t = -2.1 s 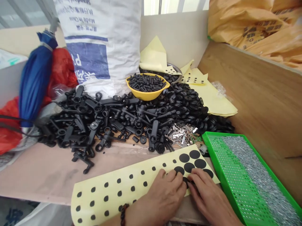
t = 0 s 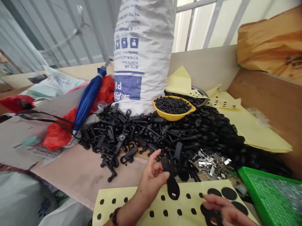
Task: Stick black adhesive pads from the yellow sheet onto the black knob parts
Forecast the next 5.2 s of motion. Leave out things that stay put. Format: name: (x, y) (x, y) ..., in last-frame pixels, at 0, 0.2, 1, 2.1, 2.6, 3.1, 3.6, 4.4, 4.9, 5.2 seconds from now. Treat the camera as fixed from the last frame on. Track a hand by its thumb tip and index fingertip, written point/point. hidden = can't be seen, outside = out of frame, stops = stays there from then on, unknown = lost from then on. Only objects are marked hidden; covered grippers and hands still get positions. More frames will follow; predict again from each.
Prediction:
black crank knob part: (170, 178) (179, 196) outside outside (215, 219) (223, 222) outside (205, 212) (206, 213) (211, 214)
black adhesive ring pad: hidden (202, 216) (214, 180) (204, 182) (217, 174) (215, 173) (209, 182) (223, 186) (220, 174) (217, 176)
left hand: (167, 172)/(161, 155) (176, 192)/(173, 183) outside outside (211, 214)/(215, 207) (219, 222)/(217, 206) outside (200, 205)/(204, 199) (204, 204)/(209, 199) (208, 207)/(211, 196)

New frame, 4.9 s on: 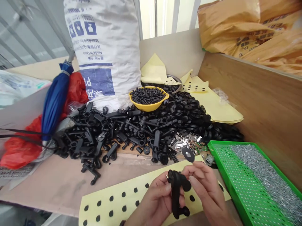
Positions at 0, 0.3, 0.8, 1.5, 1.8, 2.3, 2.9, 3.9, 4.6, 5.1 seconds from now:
black crank knob part: (176, 192) (180, 192) (181, 192) (174, 183) (175, 184) (174, 186) (177, 185) (173, 184) (178, 202) hidden
black adhesive ring pad: (188, 154) (186, 157) (185, 162) (188, 181) (185, 184) (183, 186) (182, 186) (177, 185) (180, 203) hidden
left hand: (174, 185)/(179, 179) (177, 187)/(181, 176) (181, 189)/(185, 176) (170, 178)/(179, 176) (168, 178)/(179, 177) (170, 180)/(181, 188) (173, 182)/(182, 190) (176, 185)/(176, 184) (180, 204)/(179, 196) (110, 220)/(116, 203)
right hand: (194, 176)/(192, 165) (192, 177)/(189, 167) (193, 176)/(189, 169) (193, 179)/(196, 191) (191, 182)/(195, 193) (189, 185)/(194, 195) (189, 184)/(193, 195) (191, 179)/(184, 184) (184, 199)/(174, 191) (202, 192)/(196, 183)

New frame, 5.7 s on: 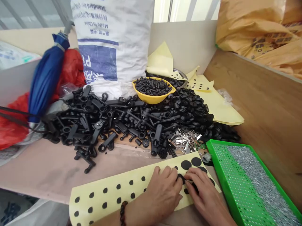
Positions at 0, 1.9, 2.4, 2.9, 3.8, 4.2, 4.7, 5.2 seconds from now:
black crank knob part: (96, 132) (96, 132) (96, 131) (161, 179) (175, 184) stops
black adhesive ring pad: (181, 180) hidden hidden (186, 185) (185, 187) stops
left hand: (184, 196)/(178, 183) (110, 148)/(112, 142) (95, 135)/(95, 125) (167, 188)/(173, 175) (170, 190)/(182, 185) (169, 185)/(181, 182) (172, 183)/(181, 182) (170, 187)/(182, 184)

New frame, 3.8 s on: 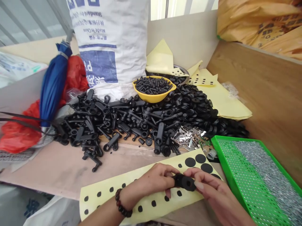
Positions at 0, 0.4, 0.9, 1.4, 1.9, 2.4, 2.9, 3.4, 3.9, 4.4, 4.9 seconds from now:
black adhesive ring pad: (188, 183) (187, 183) (186, 183) (187, 182) (183, 189) (186, 181) stops
left hand: (174, 187)/(186, 182) (173, 182)/(185, 179) (175, 180)/(185, 179) (174, 183)/(186, 180) (174, 181)/(187, 179) (174, 181)/(185, 179) (173, 181)/(185, 180) (179, 179)/(187, 181) (177, 176)/(185, 180) (181, 177)/(186, 182) (183, 181)/(188, 182)
right hand: (194, 180)/(202, 191) (192, 180)/(199, 190) (191, 180)/(198, 189) (193, 182)/(200, 192) (190, 186)/(195, 197) (191, 179)/(197, 190) stops

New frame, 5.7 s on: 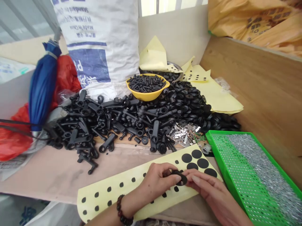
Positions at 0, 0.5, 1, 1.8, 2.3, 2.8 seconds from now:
black crank knob part: (176, 178) (172, 175) (172, 185) (178, 189) (170, 183) hidden
black adhesive ring pad: (180, 178) (176, 172) (174, 174) (179, 175) (171, 180) hidden
left hand: (180, 177)/(181, 175) (179, 173)/(175, 167) (178, 171)/(178, 166) (186, 180)/(183, 165) (175, 191)/(178, 174) unknown
right hand: (190, 176)/(186, 179) (189, 178)/(181, 171) (179, 185)/(172, 165) (183, 173)/(173, 164) unknown

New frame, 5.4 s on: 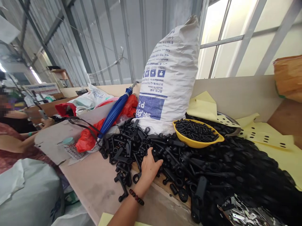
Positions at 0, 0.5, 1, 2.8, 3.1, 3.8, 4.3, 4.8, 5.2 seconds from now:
black crank knob part: (155, 157) (160, 160) outside hidden hidden outside outside stops
left hand: (158, 161)/(153, 149) (162, 160)/(159, 152) outside unknown

